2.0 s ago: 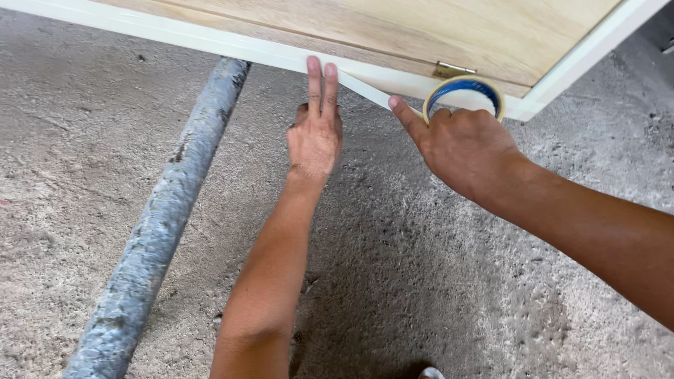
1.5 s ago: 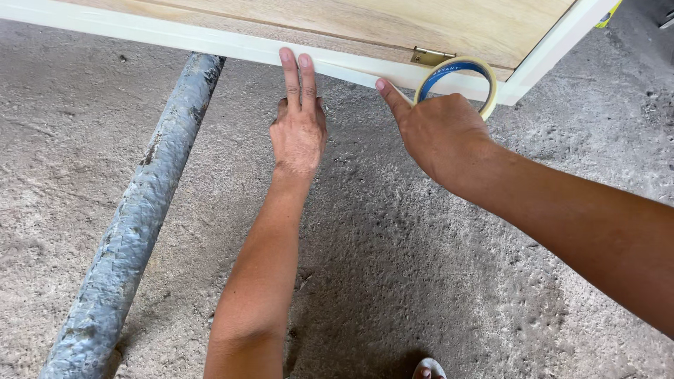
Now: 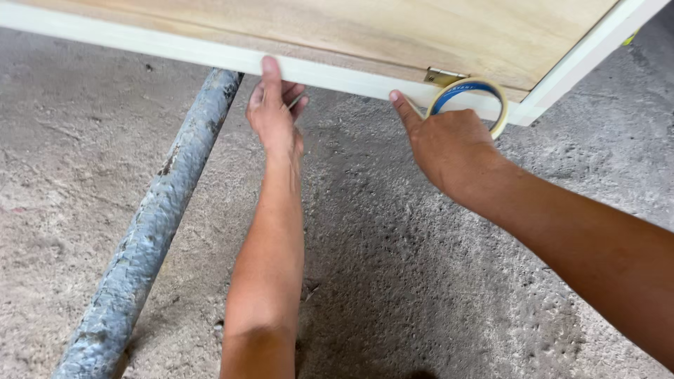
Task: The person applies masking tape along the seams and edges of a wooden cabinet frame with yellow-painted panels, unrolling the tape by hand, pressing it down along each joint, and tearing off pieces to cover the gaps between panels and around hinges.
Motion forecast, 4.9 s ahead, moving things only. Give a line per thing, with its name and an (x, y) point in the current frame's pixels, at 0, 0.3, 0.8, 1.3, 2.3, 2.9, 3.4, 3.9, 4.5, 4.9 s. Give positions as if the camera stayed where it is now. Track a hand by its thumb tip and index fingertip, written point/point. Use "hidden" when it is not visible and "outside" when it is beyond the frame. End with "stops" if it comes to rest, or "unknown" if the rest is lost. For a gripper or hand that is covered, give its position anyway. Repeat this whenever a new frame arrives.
masking tape roll with blue core: (467, 109) (467, 111) (556, 128) (548, 140) (542, 138) (546, 139) (537, 139) (561, 136) (561, 126) (551, 122)
left hand: (275, 61)/(293, 83) (386, 91)/(389, 93) (386, 93)/(389, 97) (386, 93)/(388, 95) (404, 142)/(396, 103) (398, 136)/(396, 101) (432, 149)/(442, 109) (419, 145)/(432, 107) (420, 144)/(435, 113) (425, 147)/(436, 113)
right hand: (447, 144)/(399, 93) (447, 144)/(407, 92) (539, 170)/(475, 121) (524, 178)/(470, 115) (522, 171)/(467, 112) (525, 175)/(470, 113) (499, 159)/(471, 109) (527, 138)/(539, 150) (524, 131)/(543, 147) (519, 125)/(533, 134)

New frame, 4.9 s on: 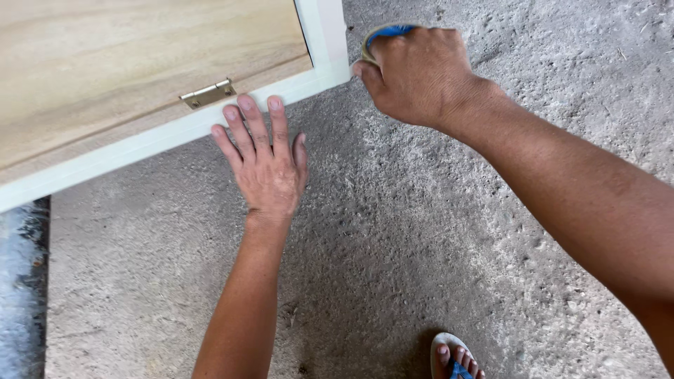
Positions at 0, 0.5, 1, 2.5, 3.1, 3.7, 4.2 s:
masking tape roll with blue core: (395, 45) (415, 72) hidden hidden (301, 226) outside outside
left hand: (303, 134)/(273, 107) (317, 134)/(341, 94) (352, 97)/(356, 137) (114, 194)/(104, 199) (73, 279)/(99, 271) outside outside
right hand: (362, 69)/(390, 65) (391, 55)/(411, 80) (375, 138)/(389, 161) (364, 155)/(394, 177) (301, 252)/(306, 231) outside outside

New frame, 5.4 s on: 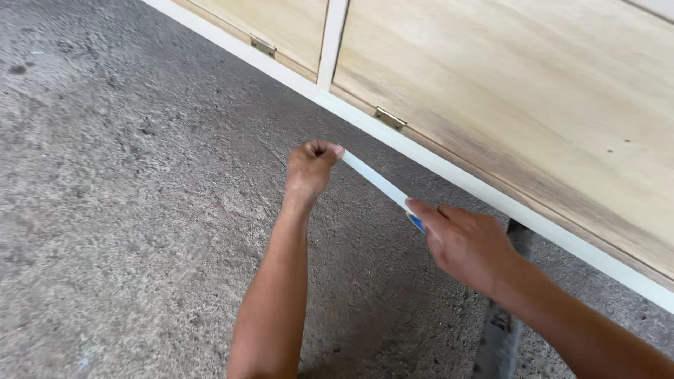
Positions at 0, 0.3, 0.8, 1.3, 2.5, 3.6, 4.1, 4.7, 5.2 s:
masking tape roll with blue core: (421, 221) (422, 189) hidden hidden hidden hidden hidden (518, 228) (511, 239)
left hand: (340, 149)/(340, 155) (319, 110)/(318, 111) (324, 100)/(323, 103) (324, 96)/(322, 102) (325, 99)/(322, 105) (338, 126)/(332, 89) (392, 152)/(404, 124) (369, 139)/(391, 125) (365, 140)/(386, 127)
right hand: (428, 229)/(404, 199) (436, 211)/(400, 170) (431, 198)/(400, 152) (427, 195)/(401, 149) (432, 198)/(404, 146) (422, 182)/(405, 141) (420, 188)/(403, 147) (508, 248)/(456, 201) (493, 256)/(459, 196)

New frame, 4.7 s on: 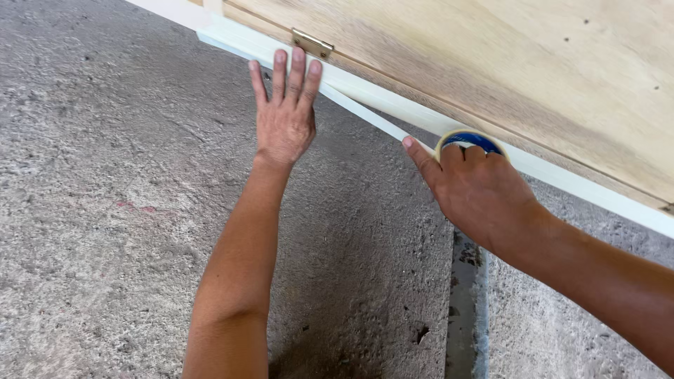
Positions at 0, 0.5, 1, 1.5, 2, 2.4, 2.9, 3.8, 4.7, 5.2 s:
masking tape roll with blue core: (472, 156) (465, 169) (471, 162) (472, 162) (515, 183) (520, 191) (552, 192) (540, 191) (565, 205) (589, 217)
left hand: (295, 87)/(316, 60) (290, 88)/(311, 63) (291, 89)/(312, 65) (369, 126)/(390, 91) (372, 126)/(396, 110) (366, 125)/(384, 110) (368, 125)/(381, 109) (377, 151)/(428, 137) (376, 140)/(429, 138) (380, 134)/(431, 135)
right hand: (464, 180)/(405, 140) (449, 192)/(406, 134) (455, 188)/(412, 127) (445, 174)/(413, 122) (509, 197)/(463, 171) (515, 202)/(481, 178) (530, 212)/(489, 161) (517, 213)/(485, 158) (549, 228)/(513, 197) (561, 244)/(531, 188)

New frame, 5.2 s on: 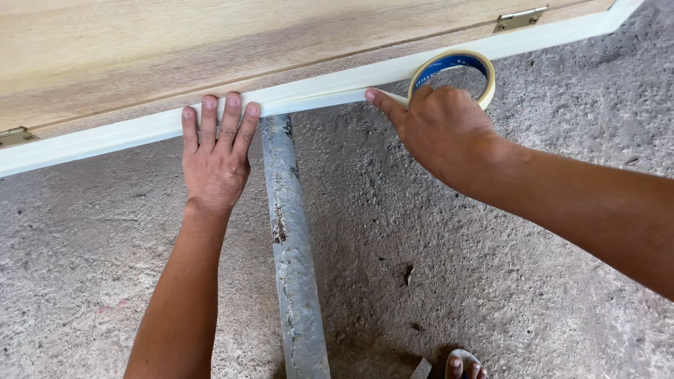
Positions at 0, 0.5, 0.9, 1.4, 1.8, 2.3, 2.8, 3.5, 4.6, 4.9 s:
masking tape roll with blue core: (452, 84) (451, 82) (445, 88) (452, 92) (468, 92) (491, 70) (476, 66) (511, 76) (617, 27) (614, 24)
left hand: (225, 132)/(255, 106) (226, 132)/(256, 106) (324, 131)/(303, 136) (351, 97)/(324, 119) (346, 94)/(320, 117) (344, 94)/(318, 121) (345, 94)/(317, 121) (433, 75)/(394, 101) (422, 77)/(382, 104) (420, 80)/(380, 107)
right hand: (445, 130)/(376, 93) (435, 130)/(375, 87) (424, 136)/(372, 89) (415, 119)/(440, 116) (449, 102)/(484, 129) (456, 77)/(488, 114) (453, 70)/(483, 101) (486, 90)/(511, 107) (585, 48)/(594, 63) (585, 46)/(587, 54)

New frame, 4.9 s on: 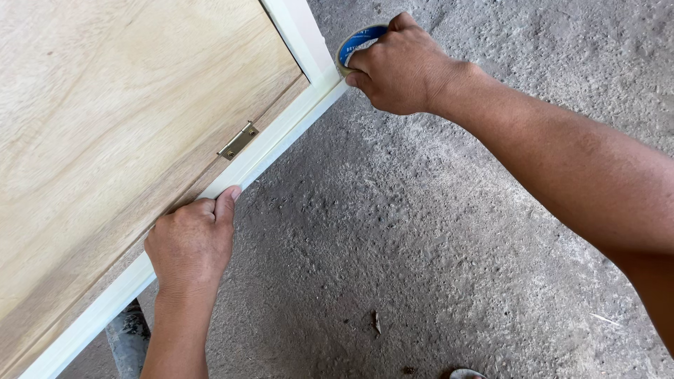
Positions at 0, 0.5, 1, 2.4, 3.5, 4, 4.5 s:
masking tape roll with blue core: (364, 51) (352, 51) hidden (318, 197) hidden outside outside
left hand: (237, 194)/(222, 233) (254, 192)/(239, 220) (306, 149)/(329, 108) (236, 235)/(216, 254) outside outside outside
right hand: (355, 80)/(368, 78) (346, 71)/(354, 78) (381, 86)/(401, 92) (305, 210)/(317, 192) unknown

